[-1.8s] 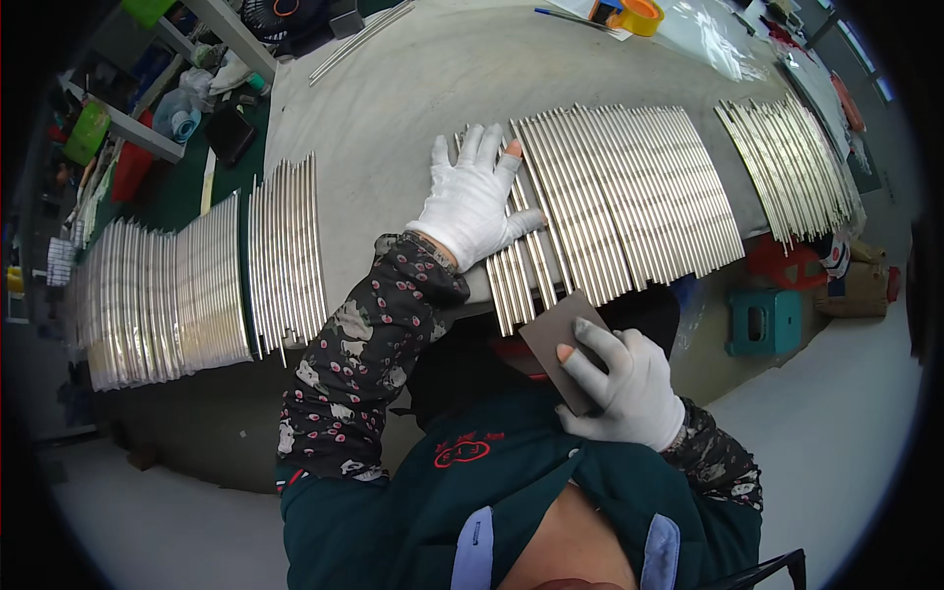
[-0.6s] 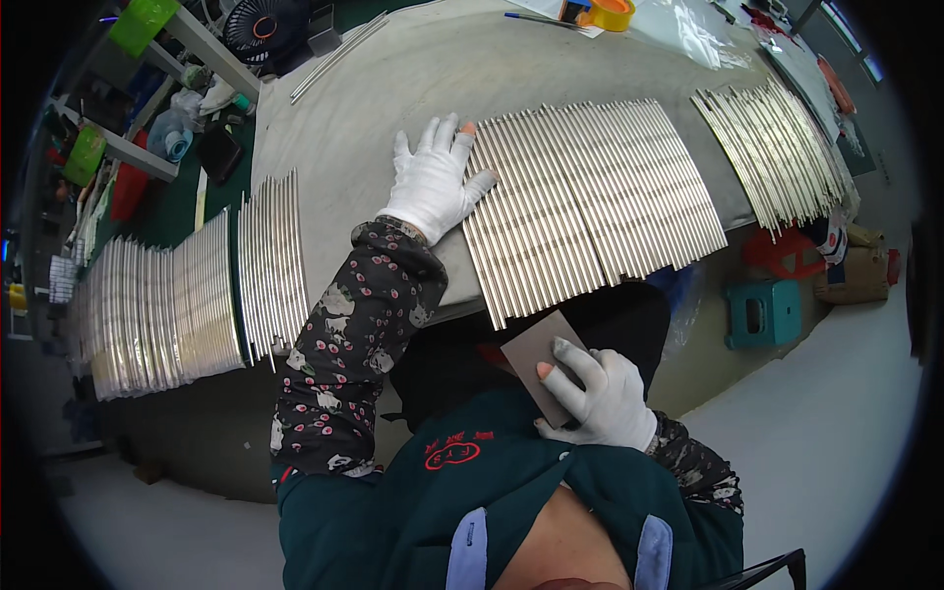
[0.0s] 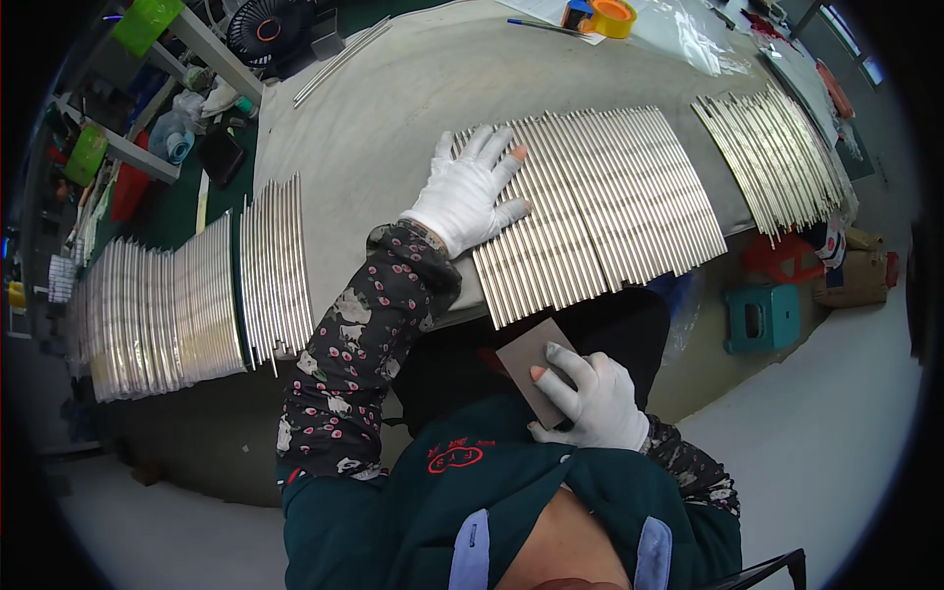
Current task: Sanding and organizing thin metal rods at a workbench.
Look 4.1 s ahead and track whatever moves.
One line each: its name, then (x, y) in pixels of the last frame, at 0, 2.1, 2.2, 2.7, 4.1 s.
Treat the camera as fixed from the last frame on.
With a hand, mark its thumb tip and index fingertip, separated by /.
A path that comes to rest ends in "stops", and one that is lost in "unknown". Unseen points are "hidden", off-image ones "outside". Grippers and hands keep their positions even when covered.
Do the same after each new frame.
brown sanding block: (540, 370) (678, 302) (681, 304) (685, 298) (691, 298)
right hand: (534, 425)/(535, 373) (652, 357)/(683, 293) (655, 354)/(686, 292) (660, 346)/(692, 286) (667, 344)/(699, 284)

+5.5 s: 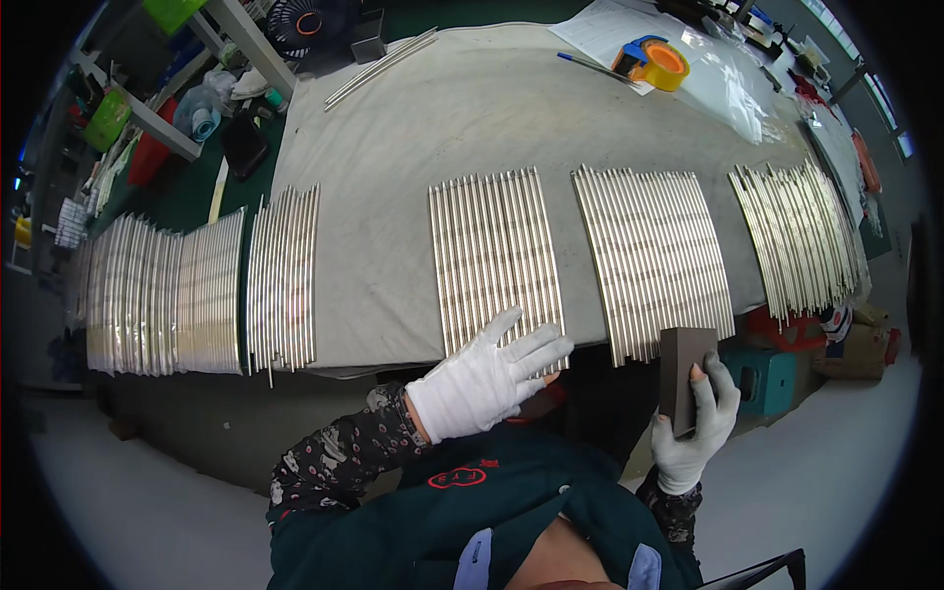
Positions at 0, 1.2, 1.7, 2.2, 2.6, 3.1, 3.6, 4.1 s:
brown sanding block: (687, 376) (631, 347) (621, 341) (573, 337) (548, 339) (503, 333) (495, 296) (501, 321)
left hand: (516, 412)/(548, 374) (540, 415)/(585, 375) (531, 415)/(578, 373) (447, 201)/(437, 162) (475, 224)/(461, 172) (479, 228)/(465, 176) unknown
right hand: (655, 416)/(696, 364) (609, 396)/(640, 334) (601, 390)/(625, 329) (558, 387)/(577, 321) (529, 384)/(539, 314) (481, 381)/(490, 313) (475, 346)/(484, 283) (480, 363)/(488, 298)

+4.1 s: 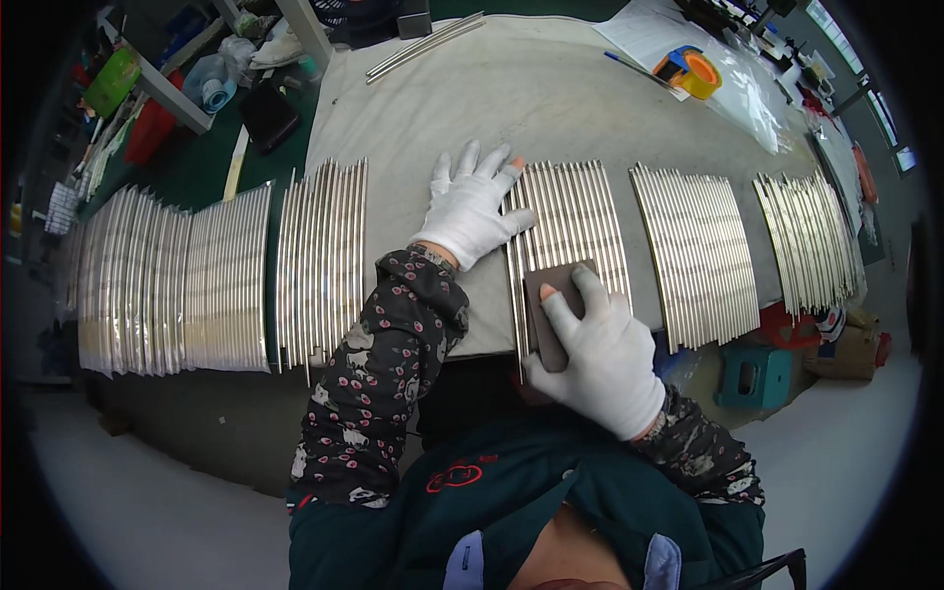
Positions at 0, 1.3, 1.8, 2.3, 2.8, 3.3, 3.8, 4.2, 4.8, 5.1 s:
brown sanding block: (562, 311) (650, 348) (698, 345) (746, 357) (776, 352) (778, 346) (775, 345) (771, 338) (777, 346) (780, 240)
row of thin metal rods: (611, 251) (610, 257) (613, 253) (630, 255) (629, 258) (629, 257) (617, 259) (622, 260) (620, 247) (611, 258)
left hand: (529, 221)/(515, 165) (528, 216)/(513, 164) (622, 358)/(632, 292) (626, 407)/(657, 334) (646, 400)/(689, 341) (632, 411)/(671, 350) (666, 398)/(701, 345) (661, 404)/(699, 353) (701, 369)/(725, 311) (639, 422)/(675, 362)
right hand: (537, 354)/(550, 288) (622, 392)/(656, 324) (669, 382)/(709, 322) (719, 385)/(760, 336) (754, 382)/(788, 337) (760, 375)/(791, 332) (756, 374)/(787, 330) (754, 368)/(784, 325) (759, 371)/(789, 332) (753, 264)/(786, 228)

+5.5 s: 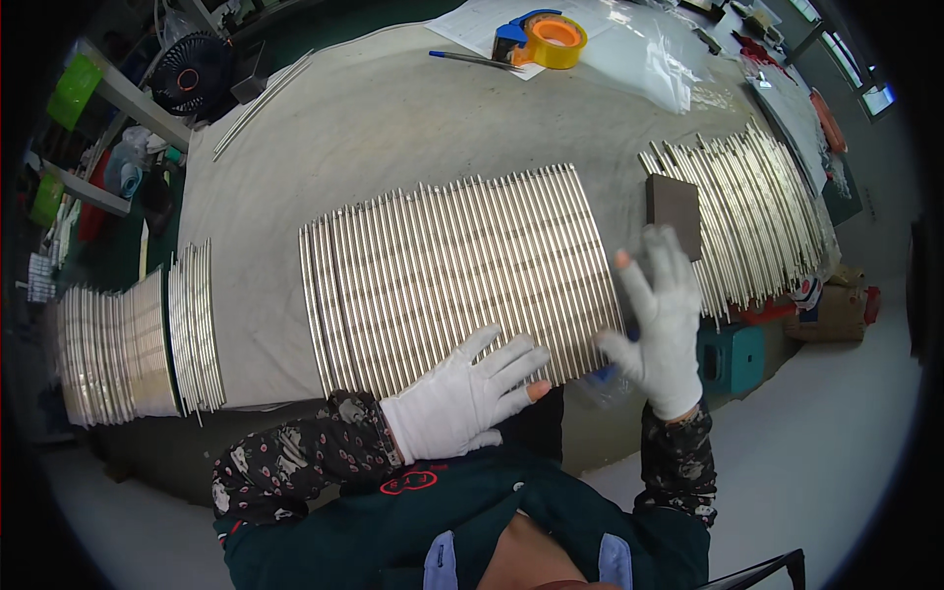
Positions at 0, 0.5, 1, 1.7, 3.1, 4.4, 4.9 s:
brown sanding block: (673, 215) (673, 215) (673, 215) (673, 215) (666, 210) (633, 304) (640, 305)
row of thin metal rods: (460, 280) (467, 270) (468, 288) (480, 278) stops
single thin metal rod: hidden hidden hidden (531, 261) (599, 246) stops
left hand: (496, 446)/(540, 383) (509, 417)/(554, 349) (509, 196)/(502, 166) (519, 178)/(511, 161) (586, 182)/(581, 184) (587, 187)/(578, 185) (590, 190)/(578, 192)
right hand: (586, 333)/(624, 253) (547, 391)/(560, 312) (547, 394)/(558, 346) (546, 383)/(555, 343) (638, 226)/(689, 193) (614, 337)/(629, 285) (623, 337)/(642, 286)

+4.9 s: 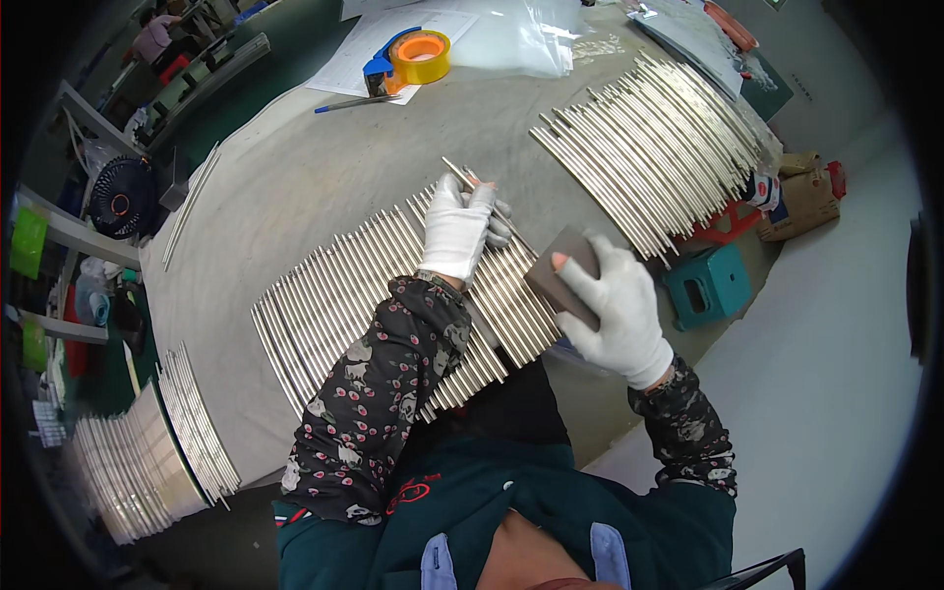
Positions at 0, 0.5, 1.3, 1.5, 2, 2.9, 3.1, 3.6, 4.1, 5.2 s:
brown sanding block: (566, 276) (559, 288) (553, 261) (542, 275) (537, 264) (552, 229) (582, 228) (599, 240) (596, 260) (614, 266)
right hand: (567, 311)/(564, 256) (560, 326)/(552, 274) (544, 309)/(535, 254) (543, 312)/(532, 260) (536, 302)/(526, 252) (551, 267)/(549, 210) (574, 253)/(578, 199) (591, 268)/(601, 215) (589, 288)/(596, 237) (601, 295)/(615, 244)

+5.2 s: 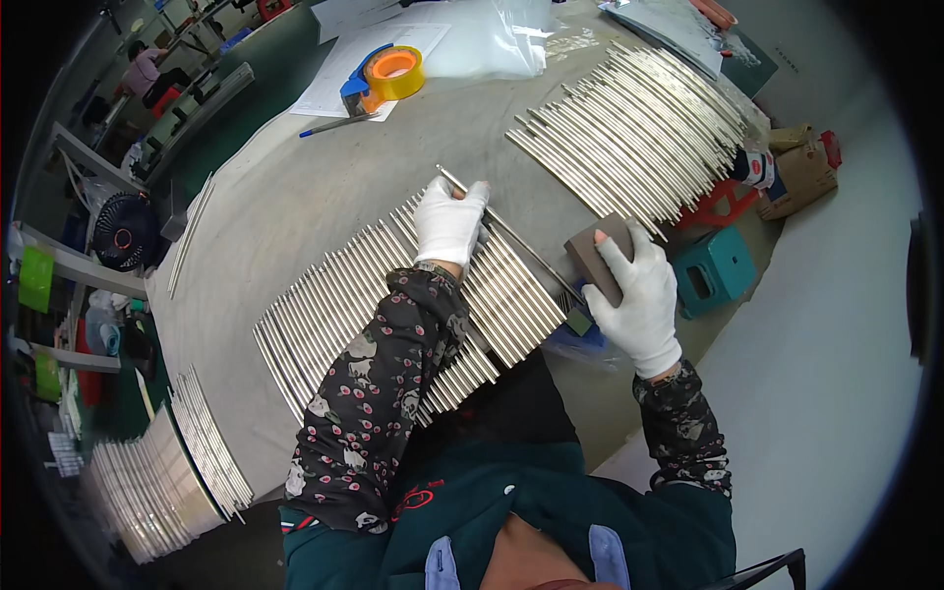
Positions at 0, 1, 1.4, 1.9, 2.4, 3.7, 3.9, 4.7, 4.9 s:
brown sanding block: (602, 258) (589, 274) (549, 244) (561, 231) (572, 227) (552, 238) (585, 236) (607, 272) (587, 263)
single thin metal rod: (512, 233) (524, 237) (523, 234) (528, 238) (529, 236) (525, 236) (530, 245) (529, 237) hidden
left hand: (484, 183)/(465, 197) (494, 234)/(497, 198) (498, 235)/(499, 198) (499, 235)/(502, 198) (500, 235)/(501, 198) (494, 235)/(497, 197) (495, 238)/(497, 200) (522, 266)/(521, 219) unknown
right hand: (592, 288)/(601, 236) (584, 307)/(587, 253) (545, 271)/(546, 222) (556, 255)/(558, 210) (561, 253)/(563, 209) (549, 270)/(547, 219) (580, 264)/(583, 215) (598, 303)/(606, 251) (579, 295)/(586, 242)

